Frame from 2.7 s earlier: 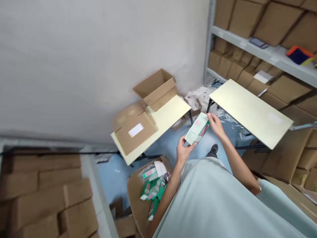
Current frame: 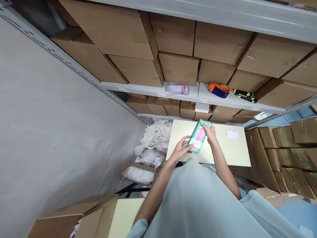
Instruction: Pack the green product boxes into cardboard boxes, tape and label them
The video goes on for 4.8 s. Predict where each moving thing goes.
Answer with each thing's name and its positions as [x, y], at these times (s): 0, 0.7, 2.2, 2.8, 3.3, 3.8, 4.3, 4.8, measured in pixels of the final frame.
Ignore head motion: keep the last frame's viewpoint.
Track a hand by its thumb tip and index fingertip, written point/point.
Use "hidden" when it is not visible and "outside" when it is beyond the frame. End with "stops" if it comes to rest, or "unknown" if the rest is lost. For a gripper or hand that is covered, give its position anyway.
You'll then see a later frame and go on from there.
right hand: [201, 121]/[202, 123] [197, 120]/[199, 117] [201, 120]/[198, 116] [200, 122]/[198, 119] [200, 127]/[198, 123] [191, 144]/[192, 136] [194, 147]/[194, 138] [200, 131]/[197, 141]

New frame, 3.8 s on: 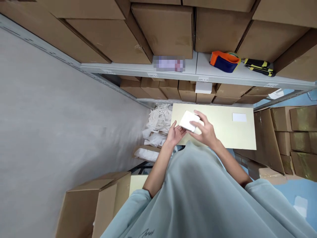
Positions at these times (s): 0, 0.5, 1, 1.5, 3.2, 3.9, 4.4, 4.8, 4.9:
green product box: [189, 122] [191, 125] [192, 125] [190, 128] [181, 115] stops
left hand: [178, 120]/[184, 123] [181, 128]/[183, 126] [190, 125]/[186, 118] [179, 128]/[180, 127] unknown
right hand: [187, 132]/[188, 124] [190, 135]/[191, 125] [199, 115]/[196, 127] [198, 127]/[198, 130] outside outside [150, 233]/[144, 234] [155, 236]/outside outside

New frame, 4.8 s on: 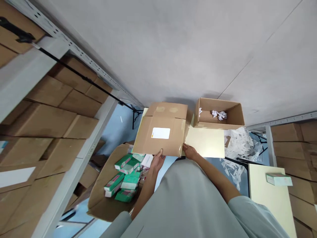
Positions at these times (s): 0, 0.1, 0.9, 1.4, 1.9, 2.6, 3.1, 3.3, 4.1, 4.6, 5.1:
cardboard box with white labels: [161, 130] [160, 125] [297, 191] outside outside outside outside outside outside outside outside
left hand: [164, 149]/[161, 147] [163, 146]/[160, 147] [248, 160]/[240, 153] [288, 204]/[289, 200] outside/[316, 222] outside/[316, 236] outside [316, 234]/outside [315, 227]/[313, 223] [313, 224]/[311, 220] [298, 211]/[296, 209]
right hand: [185, 153]/[179, 148] [185, 141]/[180, 137] outside/[316, 215] outside outside outside outside outside outside outside outside

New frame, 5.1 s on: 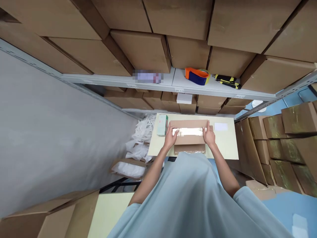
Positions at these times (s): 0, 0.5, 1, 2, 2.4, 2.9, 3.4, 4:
orange and blue tape dispenser: [197, 76] [197, 76] [197, 76] [178, 119] [178, 121] [176, 125] [180, 128] [179, 132]
left hand: [178, 129]/[178, 128] [178, 129]/[178, 128] [179, 125]/[184, 125] [162, 130]/[164, 128] [153, 129]/[157, 127] [129, 136]/[135, 129] [119, 145]/[126, 144] [108, 153]/[122, 152]
right hand: [204, 127]/[209, 121] [205, 126]/[211, 121] [199, 113]/[199, 103] [166, 128]/[171, 123] [160, 131]/[166, 129] [171, 135]/[169, 136] [173, 137]/[169, 136] [174, 139]/[172, 138]

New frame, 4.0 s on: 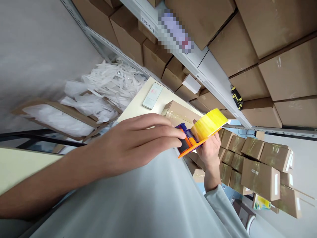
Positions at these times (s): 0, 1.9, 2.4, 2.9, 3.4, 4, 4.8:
cardboard box with white labels: [181, 116] [181, 116] [181, 116] [181, 116] [169, 112] [181, 122] [188, 123]
orange and blue tape dispenser: [202, 133] [193, 141] [187, 128] [182, 120] [181, 120] [182, 121] [211, 134]
left hand: [168, 144]/[178, 147] [165, 141]/[172, 143] [170, 117]/[164, 116] [167, 112]/[162, 112] [168, 113]/[165, 114] [171, 114]/[169, 114] [168, 114]/[168, 112]
right hand: [194, 138]/[192, 135] [198, 146]/[193, 149] [187, 134]/[192, 133] [179, 121]/[187, 124] [176, 120]/[185, 124] [177, 123]/[185, 125] [209, 136]/[211, 136]

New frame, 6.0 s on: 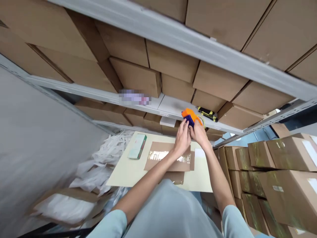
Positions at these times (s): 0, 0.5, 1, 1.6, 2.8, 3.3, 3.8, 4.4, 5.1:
cardboard box with white labels: [169, 159] [169, 159] [170, 158] [170, 160] [167, 159] [171, 156] [172, 155] [171, 160] outside
orange and blue tape dispenser: [191, 118] [179, 107] [182, 108] stops
left hand: [189, 132]/[190, 120] [176, 134]/[175, 123] [156, 158]/[151, 156] [155, 155]/[153, 161] unknown
right hand: [191, 127]/[192, 123] [183, 112]/[184, 105] [182, 158]/[192, 153] [188, 153]/[187, 158] [191, 153]/[185, 158] [188, 165]/[187, 166] [184, 152]/[182, 145] [188, 150]/[184, 144] [98, 198]/[99, 189]

